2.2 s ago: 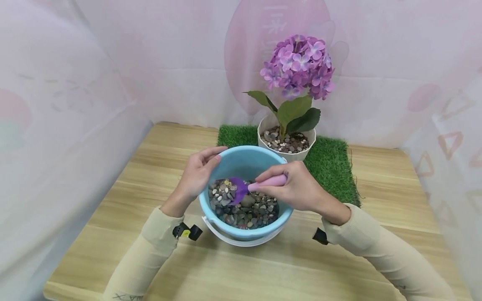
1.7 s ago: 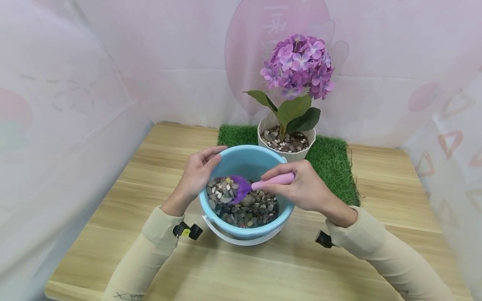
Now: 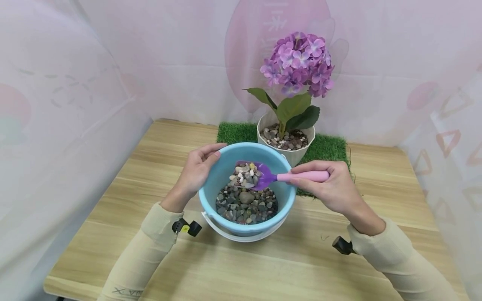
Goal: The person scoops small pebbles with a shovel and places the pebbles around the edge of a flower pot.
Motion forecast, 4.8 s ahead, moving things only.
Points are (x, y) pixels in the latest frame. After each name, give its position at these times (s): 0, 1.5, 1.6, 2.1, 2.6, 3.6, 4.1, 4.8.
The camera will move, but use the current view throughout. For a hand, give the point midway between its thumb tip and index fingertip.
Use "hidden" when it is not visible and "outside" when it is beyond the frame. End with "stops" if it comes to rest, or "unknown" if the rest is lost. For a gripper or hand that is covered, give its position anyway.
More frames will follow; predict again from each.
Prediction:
purple toy shovel with pink handle: (272, 177) (296, 159) (297, 157) (303, 151) (308, 147) (323, 143) (328, 142) (330, 139)
right hand: (283, 177) (309, 161) (311, 159) (315, 154) (319, 149) (332, 145) (336, 144) (336, 141)

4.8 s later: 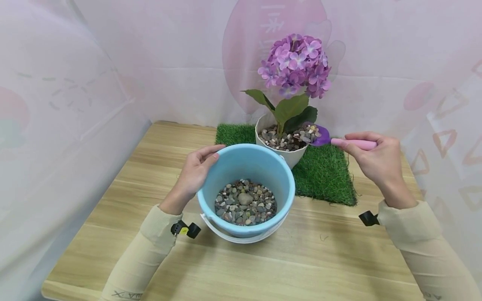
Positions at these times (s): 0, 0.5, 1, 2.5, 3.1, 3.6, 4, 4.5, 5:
purple toy shovel with pink handle: (328, 140) (327, 138) (327, 137) (327, 131) (319, 137) (304, 146) (292, 157) (283, 163) (277, 170)
right hand: (334, 142) (332, 139) (332, 137) (328, 139) (329, 144) (315, 154) (300, 162) (286, 167) (276, 171)

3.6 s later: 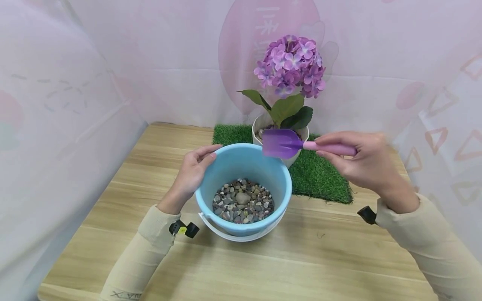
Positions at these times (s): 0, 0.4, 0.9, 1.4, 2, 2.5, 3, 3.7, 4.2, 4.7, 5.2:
purple toy shovel with pink handle: (300, 145) (288, 155) (280, 161) (274, 168) (270, 177) (264, 183) (257, 179) (242, 185) stops
right hand: (311, 152) (296, 160) (282, 165) (272, 170) (274, 174) (260, 182) (259, 174) (236, 182) (234, 184) (237, 182) (241, 183)

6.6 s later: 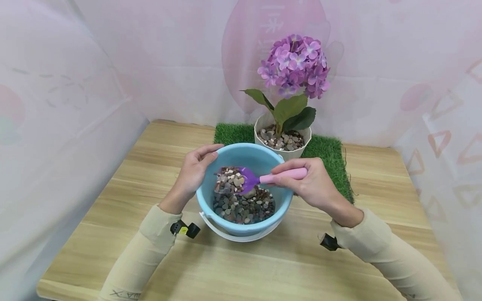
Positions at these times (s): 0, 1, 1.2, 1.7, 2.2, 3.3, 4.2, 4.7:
purple toy shovel with pink handle: (256, 180) (270, 173) (274, 171) (285, 165) (295, 160) (310, 148) (315, 140) (312, 137)
right hand: (265, 176) (280, 171) (284, 169) (297, 164) (306, 161) (321, 149) (324, 140) (320, 138)

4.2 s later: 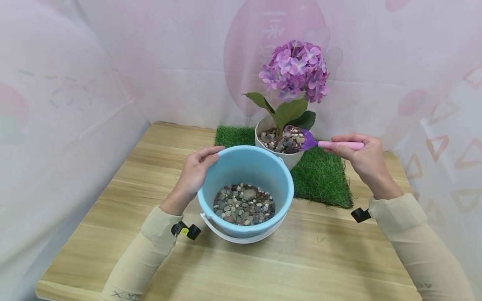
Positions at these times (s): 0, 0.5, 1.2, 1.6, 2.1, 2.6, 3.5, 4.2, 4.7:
purple toy shovel with pink handle: (315, 143) (311, 140) (311, 138) (310, 136) (311, 135) (312, 132) (308, 134) (290, 157) (280, 176)
right hand: (324, 143) (320, 141) (319, 139) (319, 138) (319, 137) (319, 139) (316, 140) (298, 161) (284, 178)

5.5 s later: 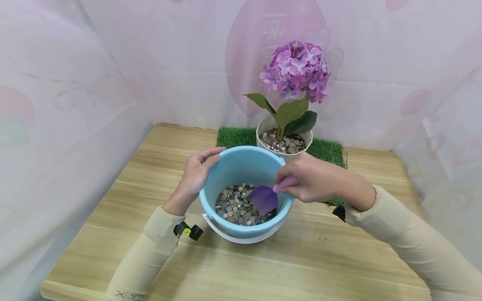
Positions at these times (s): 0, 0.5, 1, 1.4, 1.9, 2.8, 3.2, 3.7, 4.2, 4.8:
purple toy shovel with pink handle: (272, 191) (264, 198) (253, 201) (252, 199) (250, 202) (244, 190) (245, 187) (249, 184) (252, 181) (264, 174)
right hand: (271, 191) (260, 195) (247, 195) (247, 194) (245, 197) (243, 185) (247, 183) (253, 181) (257, 178) (273, 172)

